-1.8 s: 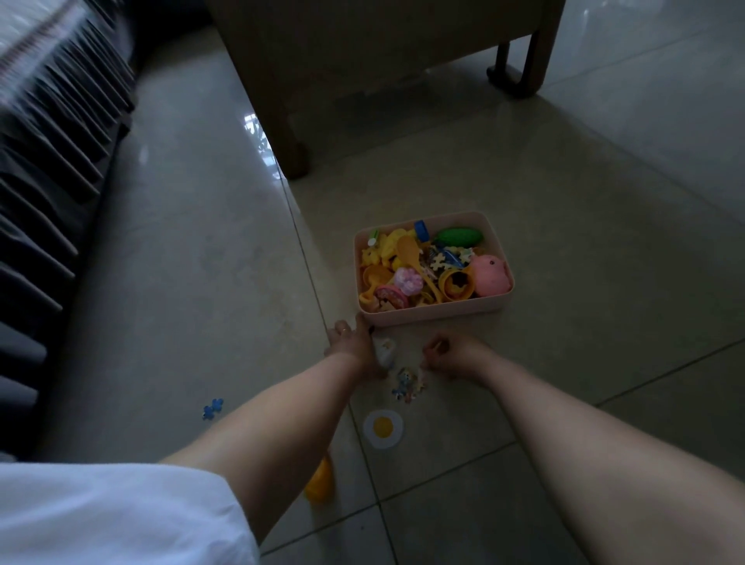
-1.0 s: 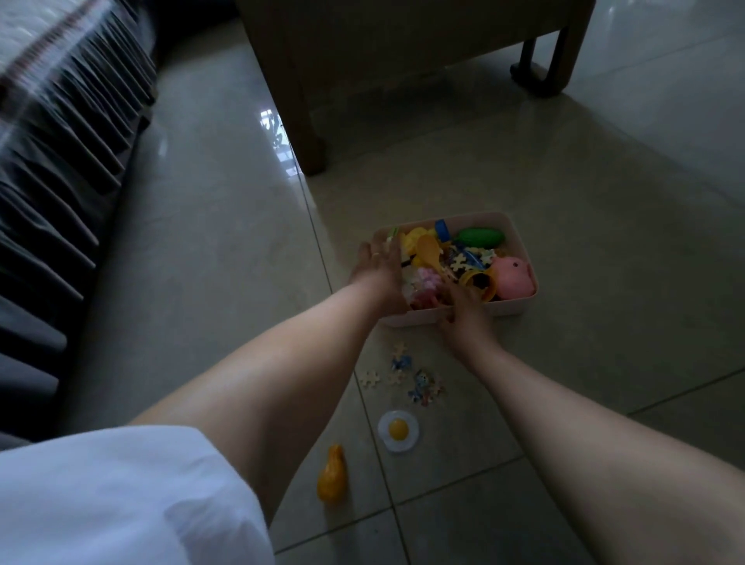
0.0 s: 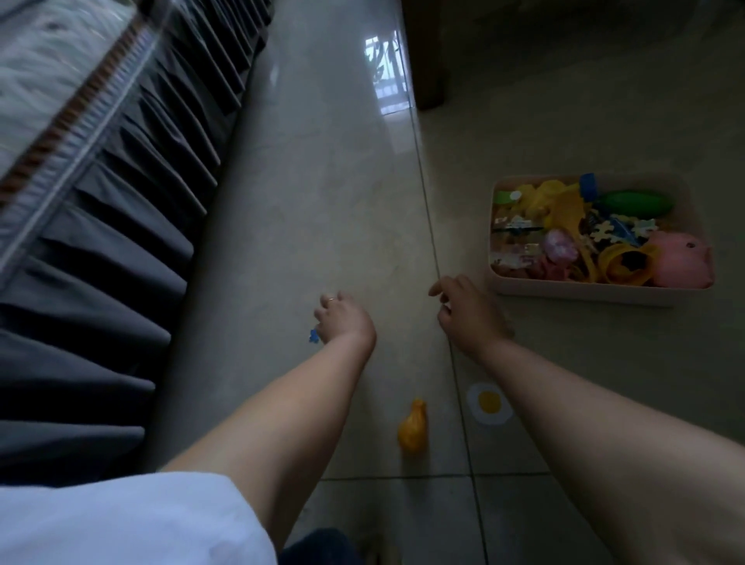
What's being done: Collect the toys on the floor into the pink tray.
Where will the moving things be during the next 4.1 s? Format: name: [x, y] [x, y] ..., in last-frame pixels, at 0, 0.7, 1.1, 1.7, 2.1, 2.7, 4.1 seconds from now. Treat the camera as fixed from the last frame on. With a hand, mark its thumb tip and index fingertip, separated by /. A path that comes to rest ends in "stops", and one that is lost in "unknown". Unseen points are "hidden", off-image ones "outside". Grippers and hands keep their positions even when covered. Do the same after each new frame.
orange toy drumstick: [413, 429] [412, 427] [417, 362] [598, 242] [594, 257] stops
blue puzzle piece: [314, 335] [357, 335] [421, 256] hidden hidden hidden hidden
left hand: [341, 309]/[339, 300] [358, 334]/[348, 334] [426, 253]/[419, 257] [540, 217]/[545, 207] [400, 275]/[407, 265] [281, 375]/[295, 372] [465, 354]/[455, 329]
right hand: [445, 307]/[431, 294] [413, 395]/[396, 372] [432, 351]/[424, 340] [593, 244]/[612, 222] [429, 301]/[420, 285] [308, 494]/[277, 469] [523, 338]/[526, 327]

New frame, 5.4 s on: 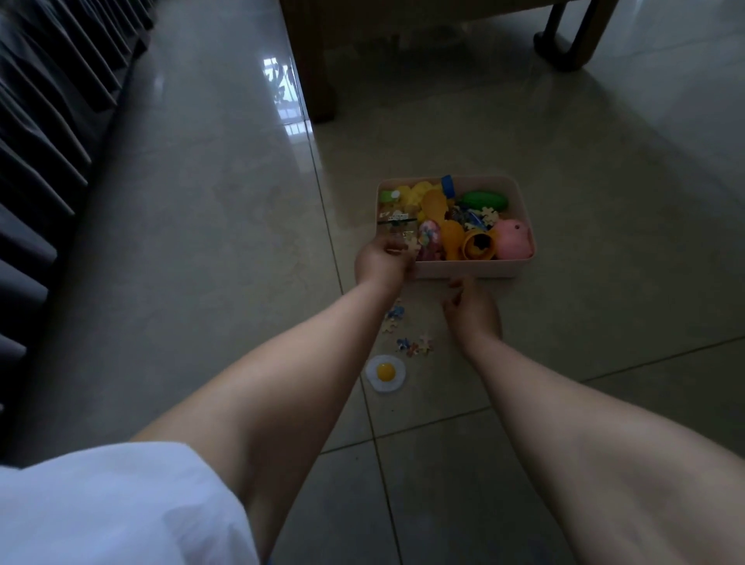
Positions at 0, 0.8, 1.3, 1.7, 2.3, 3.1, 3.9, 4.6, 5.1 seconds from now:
toy fried egg: [385, 372] [385, 372] [385, 372] [385, 372] [385, 372] [385, 372] [385, 372] [388, 362] [390, 356]
blue patterned puzzle piece: [396, 312] [396, 313] [401, 301] [428, 240] hidden hidden hidden hidden hidden
cream and red puzzle piece: [424, 344] [421, 339] [425, 304] [442, 244] [440, 255] stops
pale puzzle piece: [394, 301] [394, 301] [394, 301] [394, 301] [394, 301] [426, 312] hidden hidden hidden
left hand: [411, 253]/[408, 246] [394, 318]/[381, 306] [403, 306]/[394, 307] [424, 249]/[424, 241] [384, 301]/[377, 288] [397, 336]/[395, 327] [366, 287]/[380, 283] [375, 332]/[368, 330] [398, 338]/[385, 334]
right hand: [450, 296]/[452, 286] [424, 347]/[422, 325] [426, 305]/[424, 302] [441, 254]/[446, 240] [409, 310]/[404, 290] [418, 318]/[421, 309] [413, 308]/[415, 307] [393, 376]/[396, 332] [388, 372]/[394, 329]

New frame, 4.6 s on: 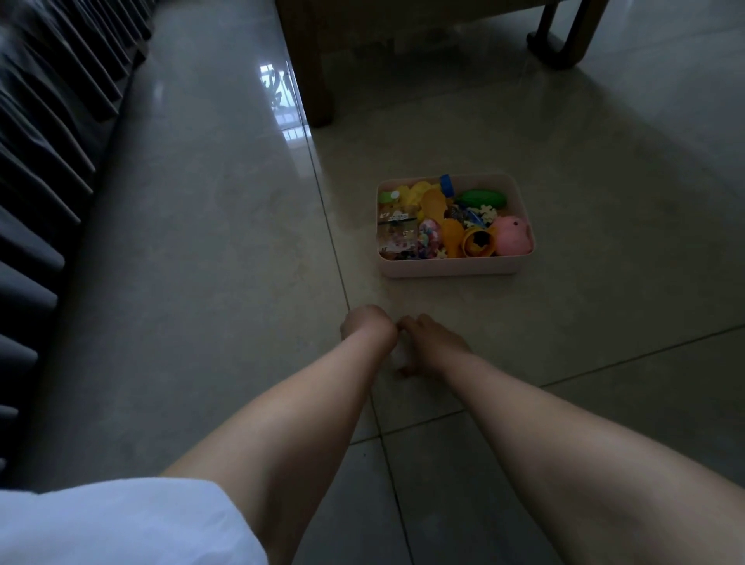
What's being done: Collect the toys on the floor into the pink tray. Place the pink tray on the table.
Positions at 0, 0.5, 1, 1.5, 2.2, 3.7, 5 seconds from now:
pink tray: [454, 226] [454, 226] [454, 226] [454, 226] [454, 226] outside outside
toy fried egg: [393, 360] [394, 354] [425, 283] [456, 214] [474, 205] stops
left hand: [378, 330]/[372, 329] [401, 336]/[388, 333] [393, 314]/[389, 319] [416, 236]/[418, 241] [394, 253]/[365, 255] outside outside
right hand: [397, 374]/[399, 330] [392, 369]/[397, 327] [395, 342]/[404, 324] [439, 230]/[466, 206] [466, 255]/[459, 266] outside outside

